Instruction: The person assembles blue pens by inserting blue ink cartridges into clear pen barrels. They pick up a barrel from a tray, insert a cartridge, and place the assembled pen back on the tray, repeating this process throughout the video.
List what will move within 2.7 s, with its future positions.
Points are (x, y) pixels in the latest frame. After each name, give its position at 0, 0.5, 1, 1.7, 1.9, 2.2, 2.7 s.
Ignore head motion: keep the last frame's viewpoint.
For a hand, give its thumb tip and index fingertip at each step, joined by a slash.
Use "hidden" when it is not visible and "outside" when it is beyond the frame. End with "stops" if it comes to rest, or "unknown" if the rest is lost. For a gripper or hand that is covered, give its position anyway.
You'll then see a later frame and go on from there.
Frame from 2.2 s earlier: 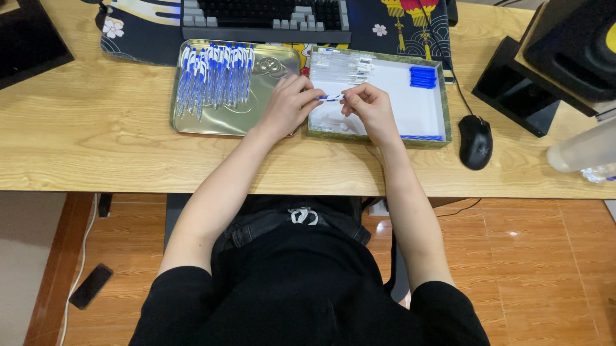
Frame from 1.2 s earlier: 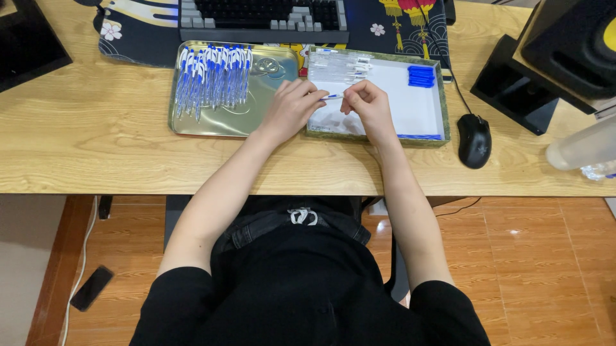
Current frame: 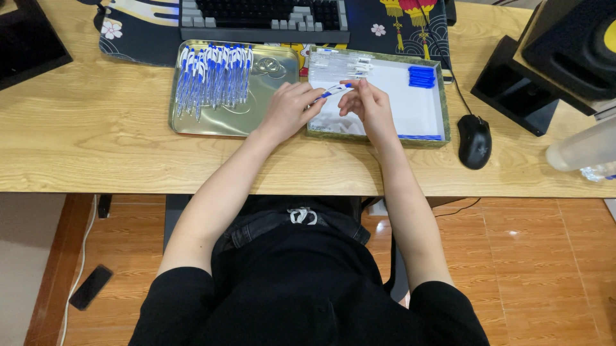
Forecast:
assembled blue and white pen: (325, 94) (327, 101) (327, 94) (266, 63) (252, 62) stops
left hand: (323, 100)/(325, 95) (325, 103)/(328, 98) (327, 100)/(331, 93) (269, 73)/(263, 71) (254, 75)/(245, 66) (255, 77)/(243, 66) (258, 72)/(242, 71)
right hand: (364, 80)/(342, 82) (352, 91)/(332, 95) (355, 85)/(336, 86) (314, 143)/(325, 133) (319, 139)/(323, 131) (316, 140)/(323, 131) (320, 131)/(324, 128)

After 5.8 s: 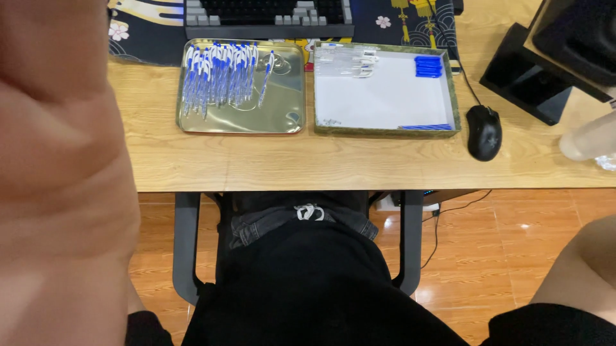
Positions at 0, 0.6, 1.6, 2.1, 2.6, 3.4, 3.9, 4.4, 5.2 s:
clear pen barrel with white clip: hidden hidden hidden hidden hidden (345, 71) (333, 64) (334, 65) (334, 73)

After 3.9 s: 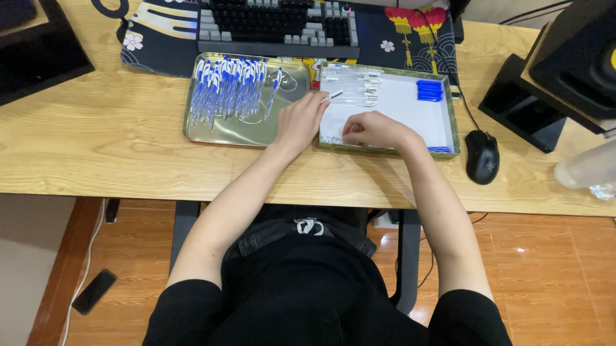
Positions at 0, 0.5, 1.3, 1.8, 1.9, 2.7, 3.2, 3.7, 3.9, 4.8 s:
clear pen barrel with white clip: (328, 98) (329, 98) (329, 106) (336, 116) (336, 116) (331, 108) (331, 107) (332, 108) (332, 108) (332, 114)
left hand: (329, 104)/(327, 97) (329, 105)/(327, 99) (331, 114)/(331, 107) (335, 121)/(338, 115) (338, 123)/(341, 114) (335, 115)/(336, 105) (338, 113)/(333, 105) (338, 115)/(333, 107) (339, 116)/(334, 108) (339, 119)/(337, 111)
right hand: (344, 140)/(343, 136) (338, 143)/(339, 142) (345, 139)/(352, 138) (342, 123)/(346, 115) (343, 126)/(347, 116) (346, 110)/(343, 103) (360, 97)/(359, 94) (356, 101)/(354, 98) (354, 103)/(352, 100) (410, 145)/(412, 140)

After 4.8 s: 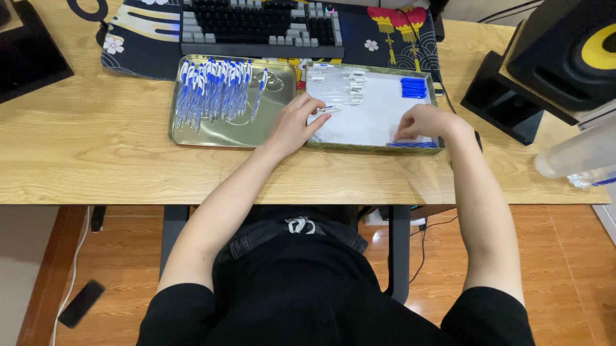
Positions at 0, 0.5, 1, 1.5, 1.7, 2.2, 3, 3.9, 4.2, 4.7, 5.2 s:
thin blue ink cartridge: hidden (409, 144) (409, 144) (397, 107) (388, 97) (381, 78) (359, 91) (342, 100) (333, 99) (322, 101) (321, 101)
left hand: (327, 117)/(324, 109) (326, 119)/(324, 112) (325, 119)/(323, 113) (325, 116)/(322, 108) (325, 116)/(322, 108) (325, 115)/(322, 108) (325, 114)/(321, 107) (322, 113)/(319, 106) (322, 110)/(317, 103) stops
right hand: (396, 141)/(399, 136) (411, 146)/(406, 142) (411, 146)/(407, 143) (405, 113)/(394, 107) (393, 97)/(379, 94) (378, 82)/(373, 77) (360, 91)/(355, 89) (358, 94)/(354, 89) (364, 90)/(358, 92) (349, 98)/(344, 94) (362, 97)/(360, 91)

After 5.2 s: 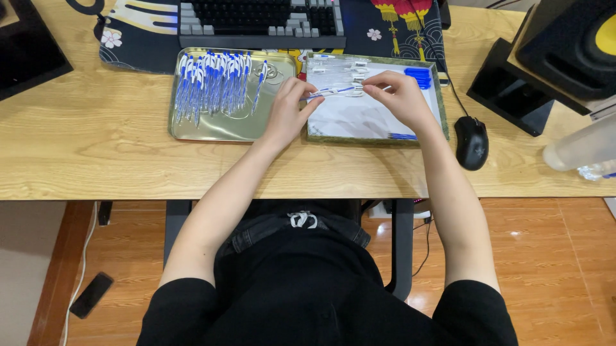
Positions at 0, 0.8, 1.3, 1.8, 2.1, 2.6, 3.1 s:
short blue pen plunger: hidden (417, 87) (413, 89) (404, 71) (389, 67) (363, 80) (355, 85)
right hand: (365, 89)/(363, 82) (415, 93)/(418, 88) (416, 100)/(416, 92) (403, 81)/(400, 71) (386, 68)/(388, 63) (350, 87)/(352, 82) (342, 94)/(345, 85)

